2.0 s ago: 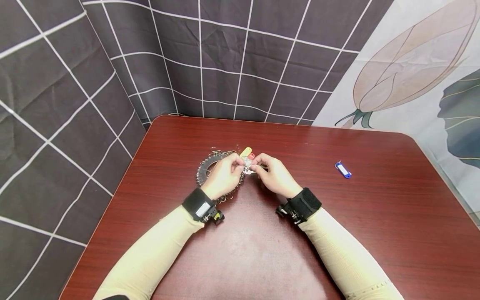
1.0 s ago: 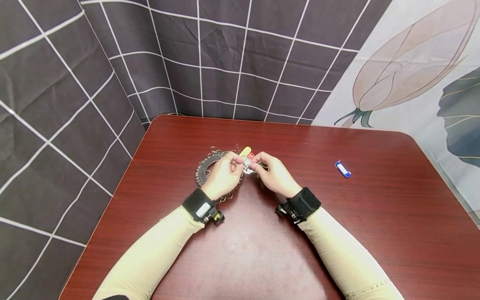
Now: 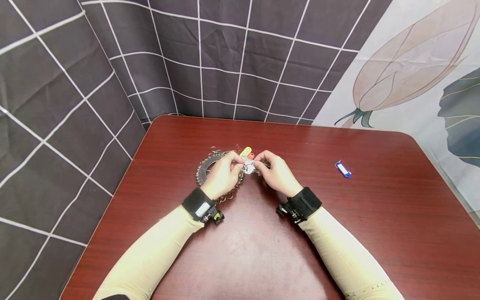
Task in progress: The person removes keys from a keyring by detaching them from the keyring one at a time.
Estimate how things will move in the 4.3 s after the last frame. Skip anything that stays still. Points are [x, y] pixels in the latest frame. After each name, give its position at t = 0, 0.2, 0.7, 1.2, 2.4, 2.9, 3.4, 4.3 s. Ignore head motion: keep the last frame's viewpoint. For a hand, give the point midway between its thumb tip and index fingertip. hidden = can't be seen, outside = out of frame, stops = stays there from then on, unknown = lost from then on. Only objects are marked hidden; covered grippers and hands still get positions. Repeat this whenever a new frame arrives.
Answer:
silver key with green tag: [251, 165] [251, 165] [280, 167] [346, 163] [354, 168] stops
left hand: [245, 164] [246, 163] [248, 165] [244, 172] [238, 176] [238, 169] [250, 166] [248, 167]
right hand: [258, 164] [258, 164] [282, 162] [347, 154] [360, 161] [334, 149] [273, 164] [256, 170]

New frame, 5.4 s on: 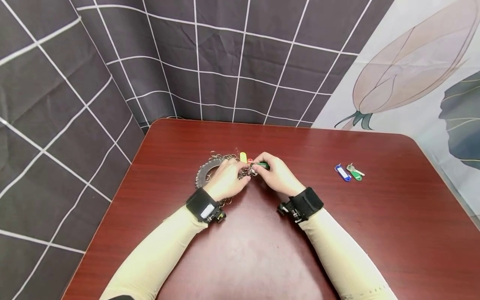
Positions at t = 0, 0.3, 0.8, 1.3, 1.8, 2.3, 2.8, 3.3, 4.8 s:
left hand: [252, 172] [251, 173] [246, 162] [245, 161] [246, 163] [249, 166] [247, 171] [245, 164] [250, 167]

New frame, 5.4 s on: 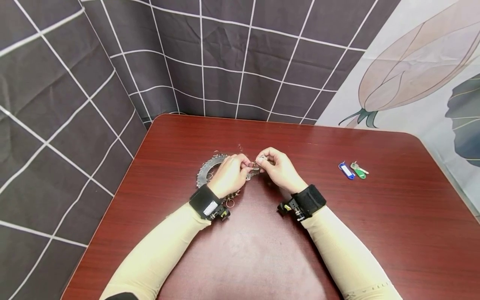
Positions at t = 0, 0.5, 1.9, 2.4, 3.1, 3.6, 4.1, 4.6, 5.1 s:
left hand: [252, 167] [249, 159] [252, 166] [249, 160] [249, 157] [250, 158] [251, 164] [250, 165] [249, 161]

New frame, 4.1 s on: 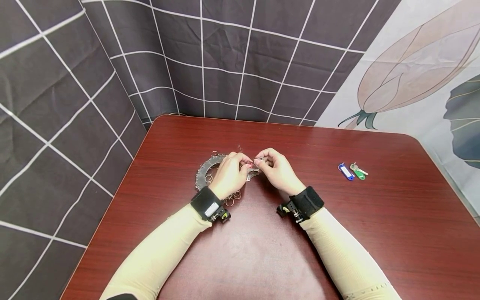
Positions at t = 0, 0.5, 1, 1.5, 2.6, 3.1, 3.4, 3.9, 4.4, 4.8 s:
silver key with green tag: [264, 161] [265, 160] [264, 161] [264, 163] [261, 169] [261, 174] [260, 172] [261, 177] stops

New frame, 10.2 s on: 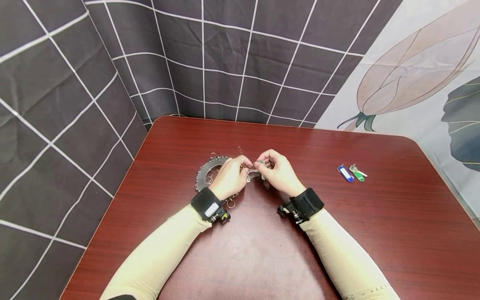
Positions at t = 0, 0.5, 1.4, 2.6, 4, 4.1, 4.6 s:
silver key with green tag: [263, 174] [264, 172] [264, 172] [339, 169] [365, 171] stops
left hand: [251, 168] [253, 167] [254, 165] [249, 175] [244, 179] [244, 177] [245, 175]
right hand: [260, 165] [261, 163] [261, 162] [338, 158] [370, 159] [367, 155] [294, 165]

